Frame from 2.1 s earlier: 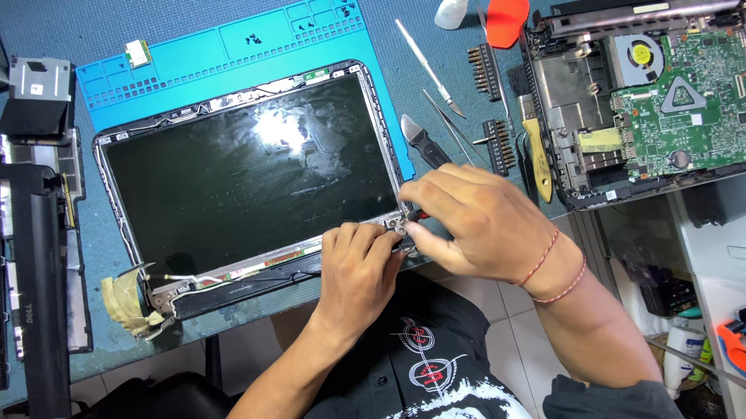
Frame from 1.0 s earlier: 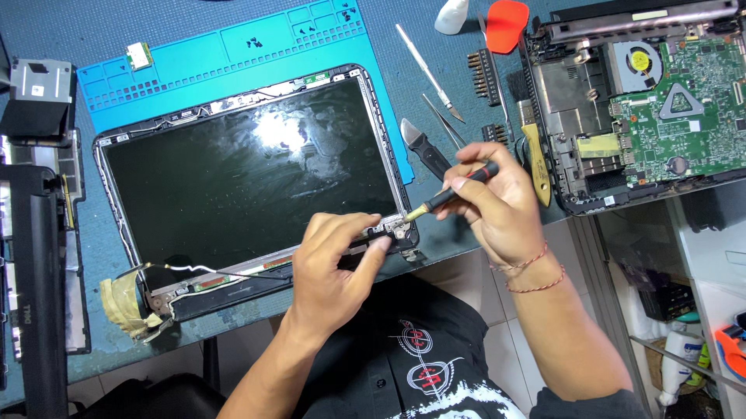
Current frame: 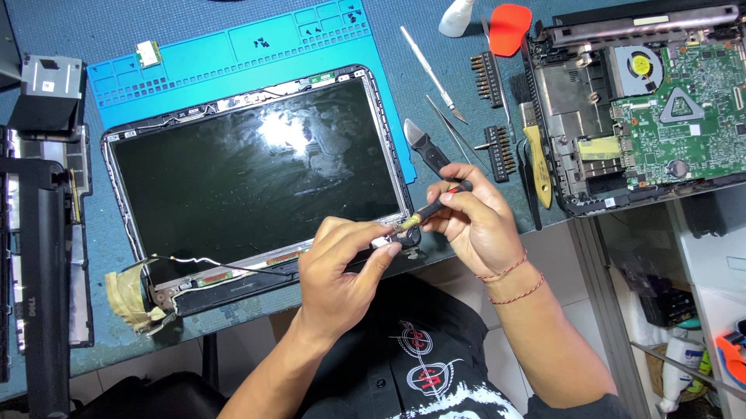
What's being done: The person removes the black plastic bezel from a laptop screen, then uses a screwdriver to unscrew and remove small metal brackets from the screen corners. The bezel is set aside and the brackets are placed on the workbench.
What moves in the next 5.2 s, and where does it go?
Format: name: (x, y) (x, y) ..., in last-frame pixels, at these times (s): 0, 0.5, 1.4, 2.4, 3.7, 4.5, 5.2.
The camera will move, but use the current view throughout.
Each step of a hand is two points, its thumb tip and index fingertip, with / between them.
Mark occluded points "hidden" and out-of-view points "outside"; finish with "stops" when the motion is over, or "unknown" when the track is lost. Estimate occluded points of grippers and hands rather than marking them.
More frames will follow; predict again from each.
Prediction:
black and red screwdriver: (434, 207) (433, 209) (395, 119) (379, 58) (399, 233) (400, 226) (408, 222)
small silver screw: (392, 236) (383, 222) hidden hidden (288, 51) stops
left hand: (396, 241)/(390, 226) (382, 232)/(383, 218) (342, 157)/(350, 155) (281, 53)/(288, 54) (397, 252)/(383, 239) (397, 244)/(386, 230) (399, 248)/(390, 231)
right hand: (445, 195)/(444, 173) (433, 206)/(450, 180) (395, 118)/(417, 72) (379, 56)/(392, 22) (393, 228)/(391, 224) (403, 223)/(391, 216) (407, 227)/(390, 218)

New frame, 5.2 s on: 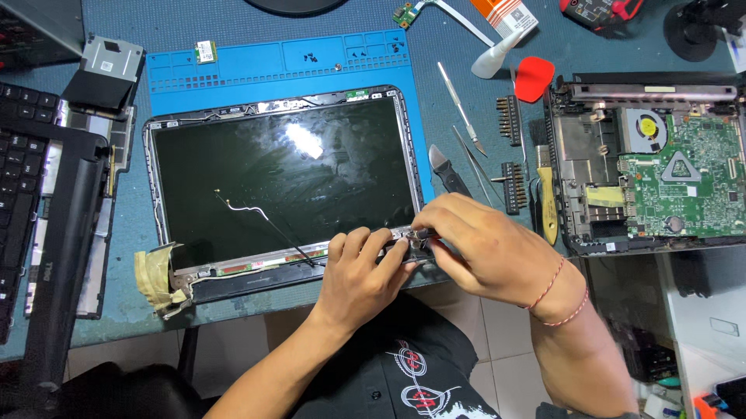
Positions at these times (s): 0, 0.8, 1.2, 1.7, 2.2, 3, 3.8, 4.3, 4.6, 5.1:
black and red screwdriver: (429, 235) (417, 240) (420, 233) (430, 233) (429, 229) (452, 221) (421, 183) (451, 174) (452, 175) (469, 196)
small silver screw: hidden hidden hidden hidden hidden hidden (377, 194) (359, 141) (349, 112) (333, 67)
left hand: (412, 261)/(405, 243) (412, 261)/(403, 243) (412, 262)/(404, 244) (410, 262)/(404, 243) (411, 260)/(404, 244) (418, 278)/(402, 241) (378, 201)/(379, 185) (315, 77)/(318, 74) (327, 68)/(324, 68) (368, 200)/(376, 172)
right hand: (427, 240)/(413, 230) (423, 241)/(414, 237) (423, 236)/(417, 228) (418, 240)/(416, 215) (425, 228)/(426, 216) (432, 214)/(440, 208) (438, 164)/(437, 170) (475, 160)/(479, 165) (471, 164)/(477, 167) (481, 188)/(496, 183)

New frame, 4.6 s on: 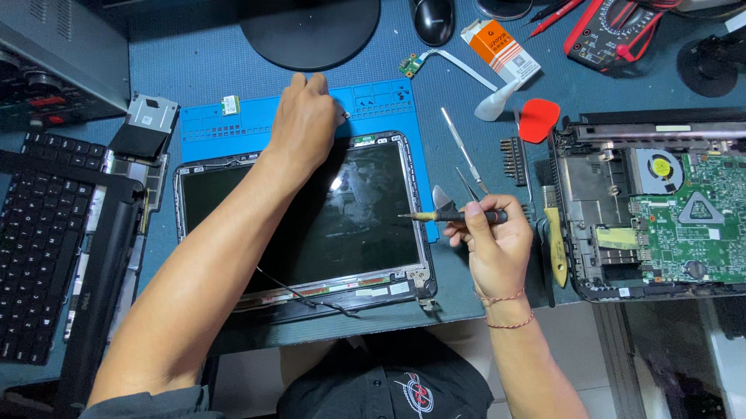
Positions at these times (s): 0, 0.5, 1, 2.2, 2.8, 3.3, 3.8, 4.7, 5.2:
black and red screwdriver: (452, 216) (466, 240) (456, 286) hidden (427, 286) (418, 290) (421, 285) (440, 278) (445, 282)
small silver screw: (352, 158) (339, 116) stops
left hand: (337, 115)/(334, 114) (365, 245)/(372, 218) (422, 305)/(409, 282) (412, 299)/(406, 288) stops
right hand: (471, 207)/(478, 208) (477, 233)/(492, 227) (449, 282)/(444, 280) (431, 305)/(402, 302) (430, 292)/(418, 279) (425, 295)/(410, 288) (419, 294)/(418, 281) (428, 278)/(431, 264) (433, 275)/(439, 273)

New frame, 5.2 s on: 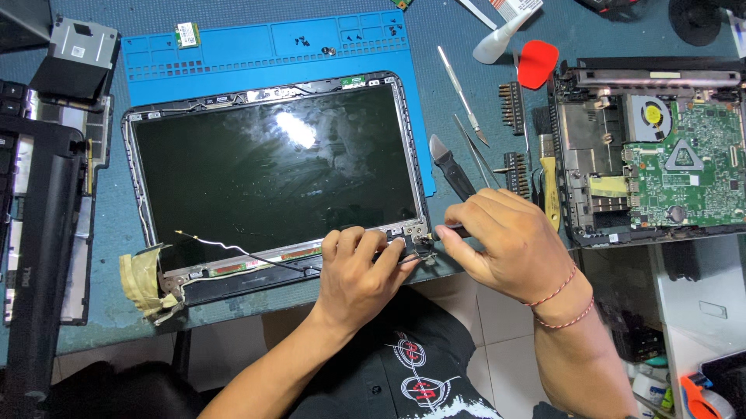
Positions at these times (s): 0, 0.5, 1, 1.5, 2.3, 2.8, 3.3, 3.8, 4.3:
black and red screwdriver: (452, 233) (446, 238) (437, 239) (441, 238) (456, 233) (448, 213) (425, 154) (434, 149) (432, 148)
small silver screw: hidden hidden hidden hidden hidden (402, 232) (345, 171) (321, 59) (316, 52)
left hand: (415, 254)/(400, 243) (414, 255)/(402, 242) (413, 255)/(404, 242) (414, 255)/(404, 242) (415, 256)/(403, 243) (411, 254)/(386, 215) (338, 175)/(348, 168) (320, 65)/(324, 50) (284, 35)/(294, 30)
right hand: (440, 226)/(445, 224) (445, 238)/(437, 236) (453, 245)/(436, 248) (439, 233)/(430, 231) (451, 235)/(441, 222) (459, 200)/(465, 179) (440, 145)/(461, 123) stops

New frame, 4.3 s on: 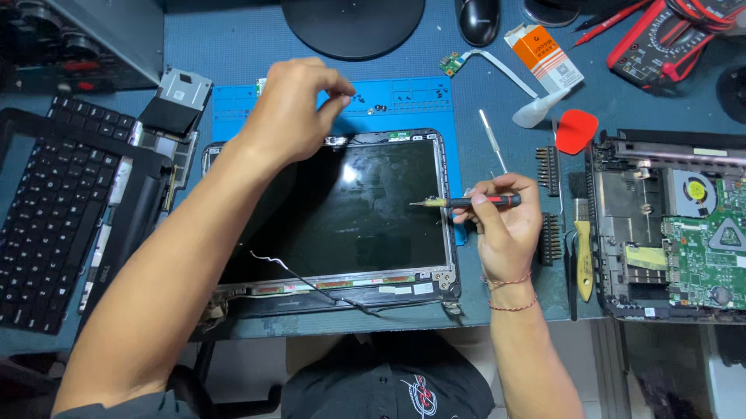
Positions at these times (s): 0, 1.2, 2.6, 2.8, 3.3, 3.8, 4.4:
black and red screwdriver: (466, 203) (236, 286) (174, 311) (173, 311) (171, 312) hidden hidden
display ribbon cable with yellowish tape: (214, 310) (204, 300) (172, 375) (171, 343) (165, 375) (157, 377) (175, 313)
left hand: (346, 98)/(354, 94) (231, 320)/(175, 275) (202, 331)/(194, 341) (192, 331)/(188, 335) (186, 340)/(186, 344) (182, 344)/(184, 346) (181, 318)/(191, 311)
right hand: (477, 197)/(498, 183) (242, 286)/(239, 268) (175, 311)/(184, 312) (157, 302)/(174, 315) (178, 306)/(197, 311) (180, 315)/(187, 321) (165, 308)/(177, 312)

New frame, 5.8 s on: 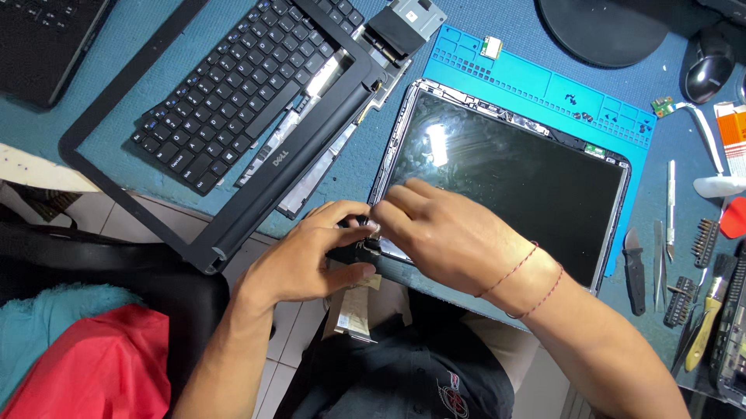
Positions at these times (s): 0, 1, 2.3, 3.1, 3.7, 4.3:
black and red screwdriver: hidden hidden (413, 220) (598, 220) (691, 221) (693, 228)
display ribbon cable with yellowish tape: (354, 307) (356, 309) (385, 311) (416, 264) stops
small silver screw: hidden hidden hidden (529, 207) (583, 162) (635, 120)
left hand: (374, 267)/(380, 231) (377, 270)/(381, 222) (393, 283)/(394, 204) (545, 214)/(561, 210) (577, 132)/(583, 128) (586, 113)/(594, 109)
right hand: (380, 229)/(391, 228) (377, 216)/(401, 211) (406, 213)/(396, 209) (628, 209)/(638, 201) (717, 214)/(726, 215) (709, 223)/(737, 225)

